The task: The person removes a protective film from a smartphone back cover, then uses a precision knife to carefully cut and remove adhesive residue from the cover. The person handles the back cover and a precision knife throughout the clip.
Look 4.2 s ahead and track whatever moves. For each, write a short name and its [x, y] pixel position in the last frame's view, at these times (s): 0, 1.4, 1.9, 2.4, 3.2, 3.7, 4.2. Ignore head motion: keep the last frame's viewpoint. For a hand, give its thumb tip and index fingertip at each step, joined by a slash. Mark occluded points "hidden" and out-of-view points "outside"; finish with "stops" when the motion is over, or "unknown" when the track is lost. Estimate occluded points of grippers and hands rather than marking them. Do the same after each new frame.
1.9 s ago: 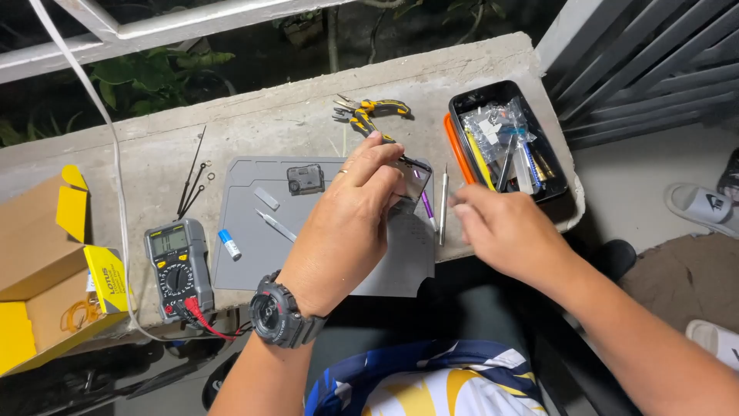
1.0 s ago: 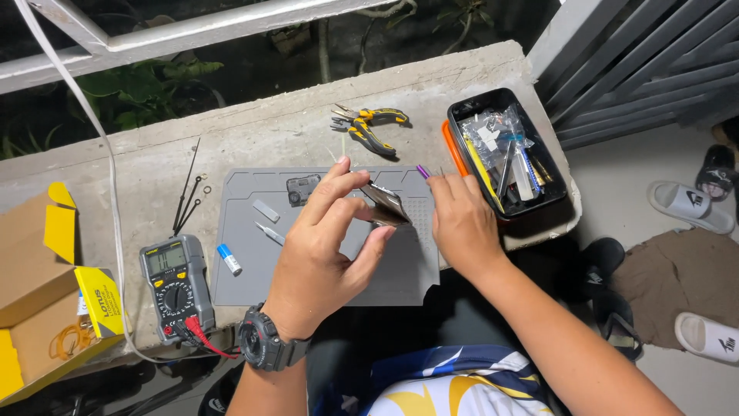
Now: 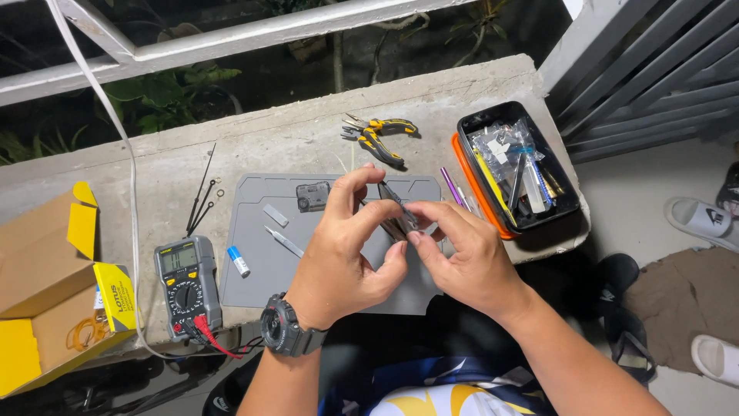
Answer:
cracked smartphone screen assembly: [398, 210] [401, 207] [412, 199] [399, 210] [412, 201] [434, 188] [456, 109]
thin phone panel with tan backing: [391, 224] [384, 245] [383, 252] [386, 236] [389, 228] [406, 225] [414, 178]
left hand: [395, 246]/[404, 217] [406, 239]/[373, 239] [406, 252]/[372, 254] [430, 255]/[359, 197] [426, 235]/[382, 205] [446, 225]/[400, 209] [447, 173]/[409, 162]
right hand: [415, 233]/[408, 210] [413, 233]/[422, 235] [435, 218]/[434, 217] [411, 235]/[415, 225] [427, 230]/[423, 219] [447, 219]/[448, 228] [460, 144]/[465, 146]

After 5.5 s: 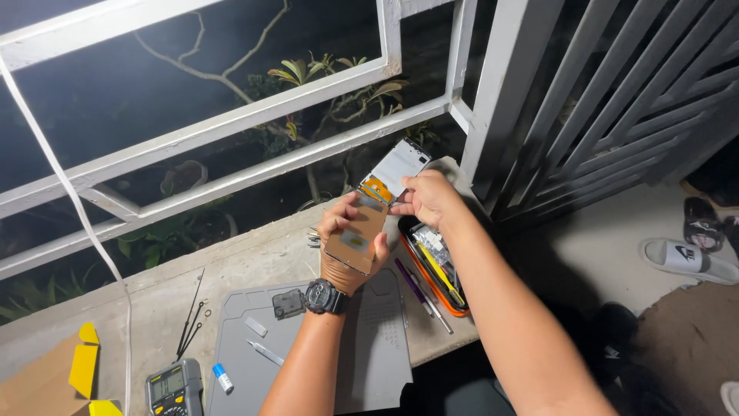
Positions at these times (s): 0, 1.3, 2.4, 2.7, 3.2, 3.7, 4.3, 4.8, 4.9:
cracked smartphone screen assembly: [396, 171] [373, 192] [292, 218] [284, 217] [296, 215] [298, 229] stops
thin phone panel with tan backing: [357, 233] [355, 208] [319, 221] [314, 226] [329, 214] [327, 220] [340, 220] stops
yellow and black pliers pair: [315, 237] [315, 237] [263, 251] [263, 242] [256, 256] stops
left hand: [385, 233]/[349, 226] [297, 248]/[297, 213] [263, 267]/[250, 247] [262, 261]/[254, 228] [341, 230]/[319, 192] [345, 238]/[323, 199] [348, 238]/[329, 201] [353, 241]/[336, 202] [352, 241]/[335, 203]
right hand: [401, 176]/[400, 177] [418, 176]/[424, 177] [372, 185]/[373, 184] [367, 189]/[369, 189] [380, 195]/[382, 192] [372, 212]/[388, 204] [351, 225]/[360, 219] [352, 227]/[360, 225] [354, 226]/[360, 225]

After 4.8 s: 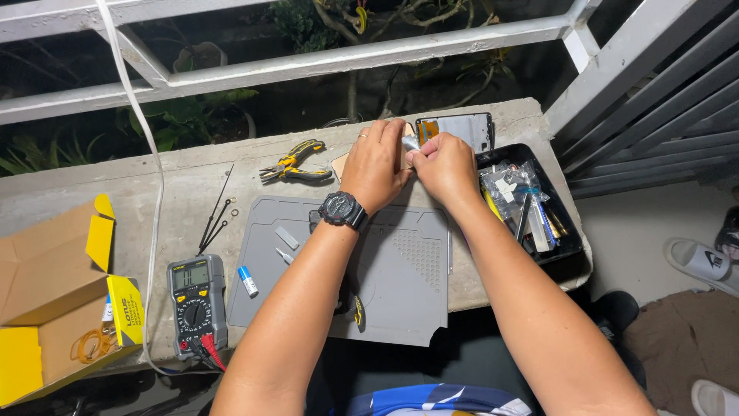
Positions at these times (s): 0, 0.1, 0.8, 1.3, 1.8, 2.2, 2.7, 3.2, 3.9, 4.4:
left hand: [407, 173]/[401, 123] [406, 173]/[400, 123] [405, 180]/[393, 127] [406, 180]/[396, 138] [403, 185]/[398, 150] [404, 185]/[397, 143] [406, 188]/[396, 142] [408, 190]/[396, 139] [391, 174]/[388, 161] [389, 174]/[384, 171]
right hand: [412, 156]/[421, 156] [414, 155]/[421, 156] [425, 156]/[426, 160] [417, 160]/[422, 160] [412, 160]/[412, 160] [416, 161]/[410, 162] [415, 149]/[408, 156] [408, 134]/[409, 139] [423, 147]/[420, 150] [414, 197]/[404, 182]

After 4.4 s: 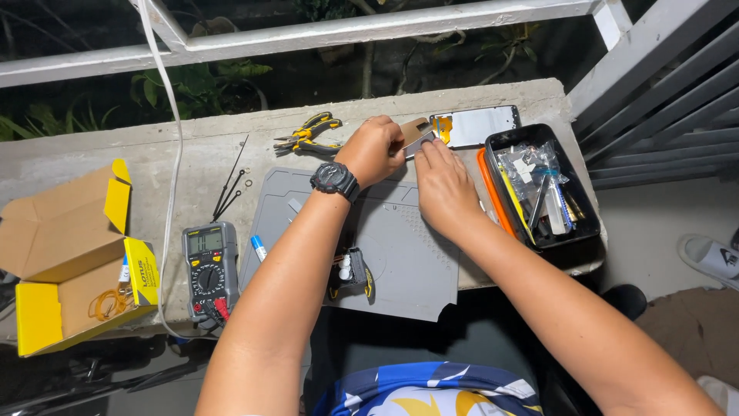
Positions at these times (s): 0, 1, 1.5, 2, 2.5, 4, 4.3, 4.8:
thin phone panel with tan backing: [410, 132] [388, 107] [385, 110] [362, 136] [365, 122] [398, 33] [460, 71] [525, 119]
left hand: [402, 149]/[397, 145] [377, 100]/[369, 96] [362, 116]/[379, 95] [352, 161]/[334, 158] [351, 162]/[350, 149] [357, 162]/[347, 165] [353, 165]/[348, 171] [389, 173]/[382, 123]
right hand: [427, 171]/[417, 156] [422, 171]/[407, 163] [406, 139]/[398, 115] [381, 136]/[377, 132] [376, 122]/[374, 120] [388, 41]/[400, 48] [445, 33]/[457, 46] [541, 72]/[530, 78]

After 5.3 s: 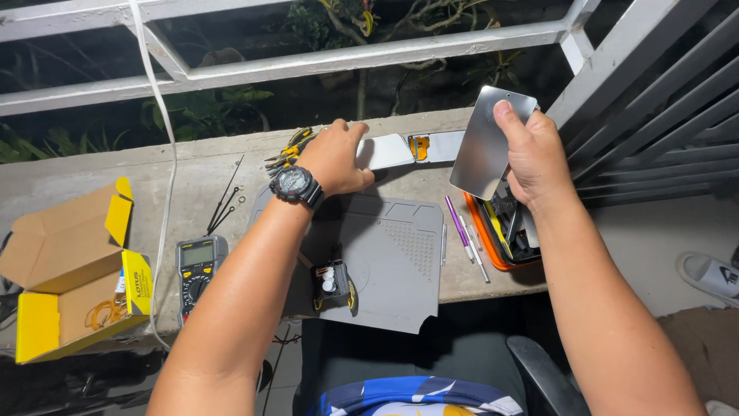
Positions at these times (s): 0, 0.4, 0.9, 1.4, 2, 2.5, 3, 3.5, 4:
cracked smartphone screen assembly: [440, 147] [437, 149] [480, 125] [463, 140] [440, 150] stops
thin phone panel with tan backing: [491, 142] [494, 139] [537, 139] [545, 142] [445, 201] [446, 229] [456, 246] [459, 256] [439, 255]
left hand: [369, 175]/[364, 130] [390, 149]/[394, 103] [482, 150]/[498, 82] [461, 147]/[469, 107] [420, 224]/[425, 224] [420, 247]/[425, 234] [410, 241]/[421, 234] [409, 256]/[427, 247] [421, 269]/[421, 277]
right hand: [500, 103]/[488, 105] [504, 100]/[494, 102] [555, 93]/[546, 109] [564, 97]/[556, 112] [463, 182]/[461, 168] [469, 204]/[471, 189] [480, 247]/[489, 222] [488, 268]/[492, 258] [485, 253]/[495, 224]

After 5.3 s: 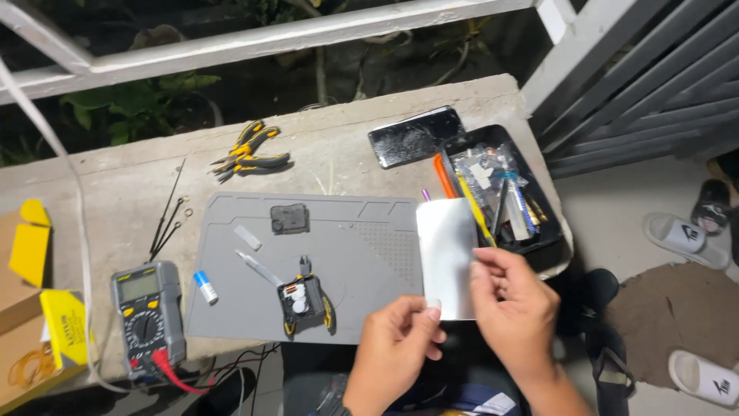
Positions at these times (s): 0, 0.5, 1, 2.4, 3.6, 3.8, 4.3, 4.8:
thin phone panel with tan backing: [447, 259] [417, 266] [374, 285] [406, 279] [435, 325] [435, 320] [428, 290] [410, 275]
left hand: [436, 311]/[441, 317] [413, 327]/[411, 344] [368, 345]/[378, 362] [386, 338]/[404, 354] [392, 306]/[398, 277] [393, 301]/[395, 271] [410, 322]/[408, 287] [400, 310]/[395, 276]
right hand: [478, 267]/[479, 253] [437, 283]/[440, 259] [396, 293]/[395, 273] [431, 289]/[431, 265] [448, 300]/[444, 301] [450, 297]/[446, 298] [449, 282]/[442, 268] [425, 339]/[431, 328]

